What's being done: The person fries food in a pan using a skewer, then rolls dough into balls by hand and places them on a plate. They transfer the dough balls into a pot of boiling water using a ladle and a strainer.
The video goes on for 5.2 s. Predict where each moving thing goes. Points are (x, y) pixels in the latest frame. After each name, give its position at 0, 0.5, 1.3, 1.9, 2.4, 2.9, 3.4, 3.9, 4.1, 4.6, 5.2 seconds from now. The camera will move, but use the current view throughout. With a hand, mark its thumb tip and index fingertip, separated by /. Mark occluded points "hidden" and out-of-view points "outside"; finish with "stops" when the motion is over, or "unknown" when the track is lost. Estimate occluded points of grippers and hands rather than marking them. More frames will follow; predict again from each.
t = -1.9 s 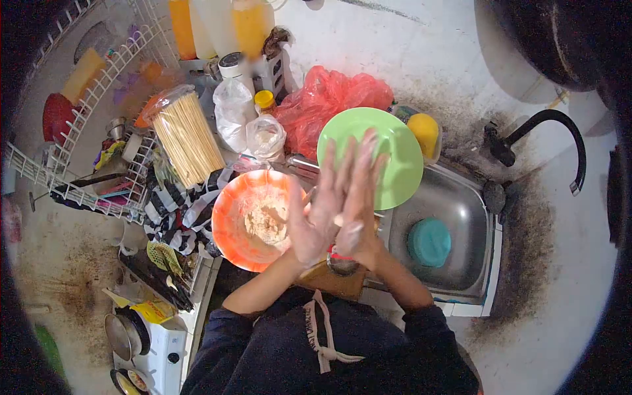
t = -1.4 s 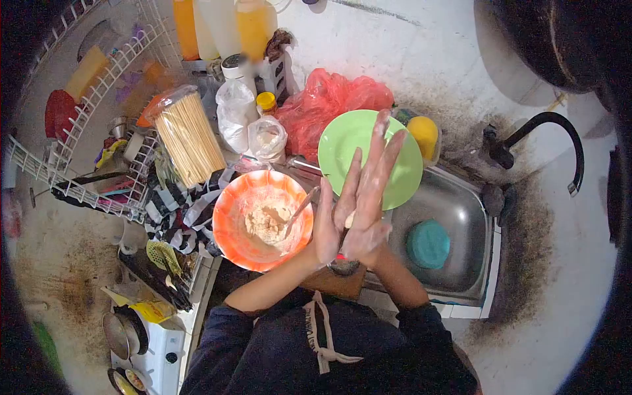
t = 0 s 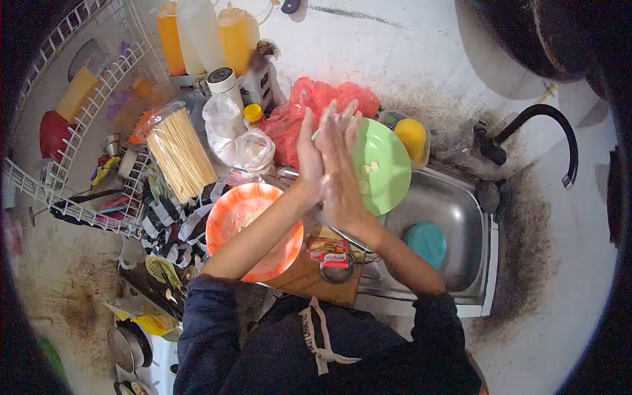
small dough ball: hidden hidden hidden (342, 161) (350, 153) stops
small dough ball: (366, 170) (366, 170) (366, 170) (366, 170) (364, 163) (363, 153) stops
small lump of dough: (363, 187) (363, 187) (363, 187) (363, 187) (363, 187) (363, 187) (363, 187) (358, 177) (345, 156) (338, 151) (336, 147)
left hand: (305, 110)/(341, 101) (344, 129)/(369, 123) (352, 172)/(369, 141) (338, 166)/(340, 161) (346, 157)/(350, 148) (347, 151)/(350, 144) (359, 176)/(355, 157) (356, 187)/(356, 176) (343, 164)/(344, 153) (335, 155)/(339, 146) (332, 153)/(333, 138)
right hand: (328, 174)/(328, 117) (324, 150)/(336, 105) (380, 173)/(377, 160) (382, 171)/(379, 159) (371, 168)/(366, 156) (378, 167)/(375, 150) (379, 168)/(379, 156) (379, 161)/(377, 151) (380, 160)/(379, 151) (376, 164)/(373, 150) (369, 159)/(368, 146)

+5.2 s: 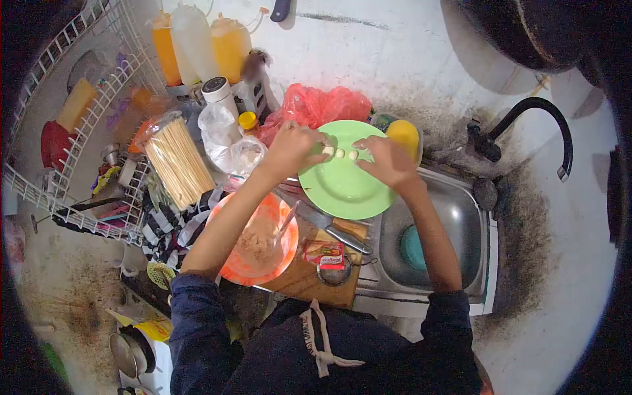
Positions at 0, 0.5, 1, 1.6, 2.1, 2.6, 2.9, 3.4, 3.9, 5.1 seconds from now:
small lump of dough: (328, 151) (327, 150) (337, 144) hidden hidden hidden hidden (346, 198) hidden (331, 193)
left hand: (323, 157)/(324, 142) (325, 157)/(329, 145) (330, 152)/(332, 141) (314, 127)/(347, 121) (326, 137)/(354, 114) (317, 147)/(341, 128) (291, 140)/(318, 109) (331, 157)/(358, 138) (298, 133)/(327, 112) (335, 183)/(337, 169)
right hand: (360, 161)/(359, 148) (360, 162)/(358, 149) (340, 152)/(337, 125) (331, 140)/(330, 101) (302, 198)/(298, 145) (307, 185)/(320, 128) (320, 197)/(332, 131) (353, 164)/(372, 116) (323, 231)/(347, 151) (361, 152)/(355, 137)

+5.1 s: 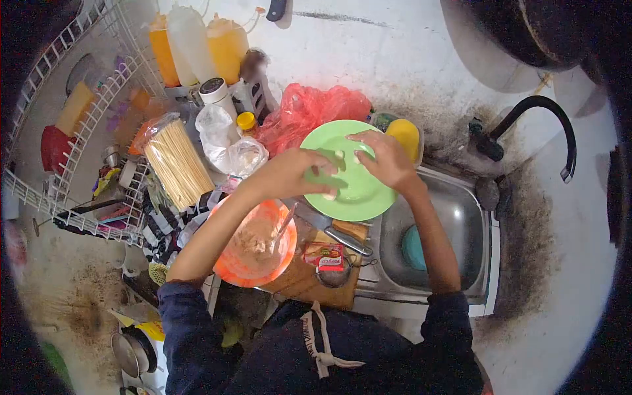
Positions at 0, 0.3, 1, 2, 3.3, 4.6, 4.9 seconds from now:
small lump of dough: (329, 195) (343, 178) (331, 165) hidden (346, 158) hidden hidden
left hand: (332, 185)/(334, 170) (339, 199)/(330, 182) (334, 173)/(333, 161) (332, 185)/(333, 166) (340, 160)/(346, 153) (208, 265)/(218, 210) (211, 352)/(191, 298)
right hand: (359, 153)/(354, 137) (350, 164)/(340, 146) (356, 153)/(350, 145) (374, 164)/(371, 152) (369, 168)/(366, 151) (257, 283)/(245, 235) (206, 298)/(187, 253)

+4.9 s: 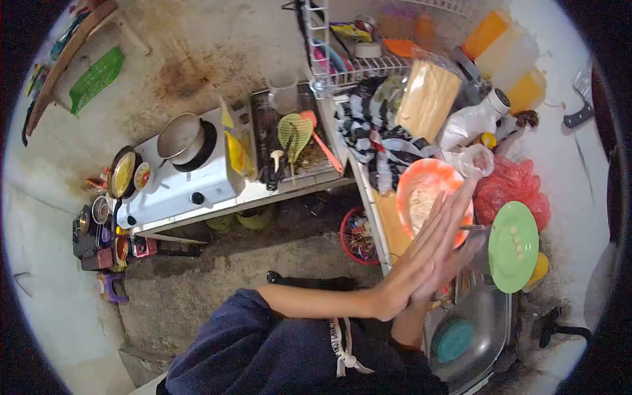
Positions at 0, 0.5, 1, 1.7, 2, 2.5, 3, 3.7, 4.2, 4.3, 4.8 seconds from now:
left hand: (431, 261)/(446, 206) (140, 234)/(149, 201) (135, 222)/(146, 201) (183, 212)/(200, 196) (182, 201)/(205, 188) (191, 177)/(213, 160) (194, 140)/(211, 129) (203, 133)/(228, 122) (214, 147)/(230, 141) (212, 143)/(229, 136) (214, 153)/(234, 144)
right hand: (459, 221)/(457, 175) (134, 270)/(147, 209) (134, 256)/(139, 222) (164, 205)/(172, 177) (162, 227)/(172, 201) (171, 205)/(180, 174) (203, 147)/(215, 132) (191, 126)/(205, 102) (215, 127)/(224, 110) (215, 144)/(222, 129) (219, 154)/(227, 138)

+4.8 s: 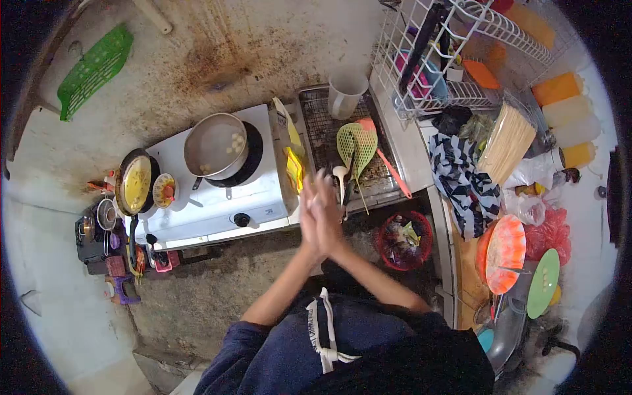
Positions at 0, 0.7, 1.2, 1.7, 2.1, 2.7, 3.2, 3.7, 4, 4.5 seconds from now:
cream plastic ladle: (341, 179) (341, 179) (341, 179) (341, 182) (363, 256) (468, 350) (487, 366) (484, 341) (403, 294) (223, 173)
small metal mesh strainer: (484, 314) (484, 314) (484, 314) (484, 314) (484, 314) (484, 314) (484, 313) (441, 318) (257, 281) (132, 215)
left hand: (299, 194)/(316, 176) (333, 223)/(327, 216) (340, 220)/(336, 217) (336, 211)/(336, 209) (335, 215)/(336, 215) (434, 315)/(433, 311) (458, 308)/(474, 308) (405, 331)/(405, 326) (248, 326)/(254, 312) (136, 261)/(144, 251)
right hand: (307, 197)/(313, 171) (353, 189)/(357, 184) (349, 215)/(344, 217) (347, 215)/(343, 216) (364, 292)/(359, 285) (436, 356)/(429, 362) (458, 369)/(452, 372) (449, 353)/(450, 347) (394, 332)/(395, 325) (240, 204)/(248, 198)

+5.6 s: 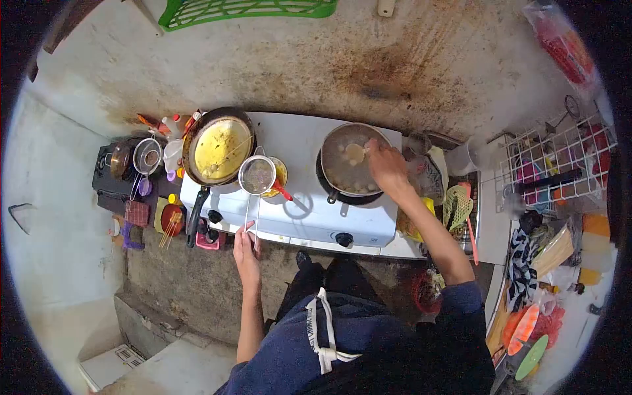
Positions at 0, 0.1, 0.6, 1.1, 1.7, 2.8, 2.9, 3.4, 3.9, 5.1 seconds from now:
cream plastic ladle: (358, 152) (356, 156) (342, 174) (347, 183) (346, 190) (362, 163) (369, 160) (381, 155) (347, 168) (345, 187)
small metal mesh strainer: (258, 175) (254, 174) (250, 179) (272, 178) (274, 172) (351, 163) (349, 159) (316, 150) (308, 156) (299, 158)
left hand: (243, 231)/(252, 222) (241, 230)/(250, 222) (237, 235)/(246, 225) (252, 233)/(262, 223) (255, 228)/(265, 218) (321, 203)/(330, 203) (317, 201)/(326, 200) (289, 198)/(300, 195) (281, 207)/(293, 202) (275, 210)/(286, 202)
right hand: (372, 154)/(375, 147) (368, 155)/(371, 149) (358, 171)/(360, 169) (372, 193)/(372, 189) (357, 225)/(357, 217) (385, 212)/(379, 200) (393, 211)/(387, 199) (391, 176)/(390, 165) (364, 178)/(362, 170) (355, 225)/(353, 211)

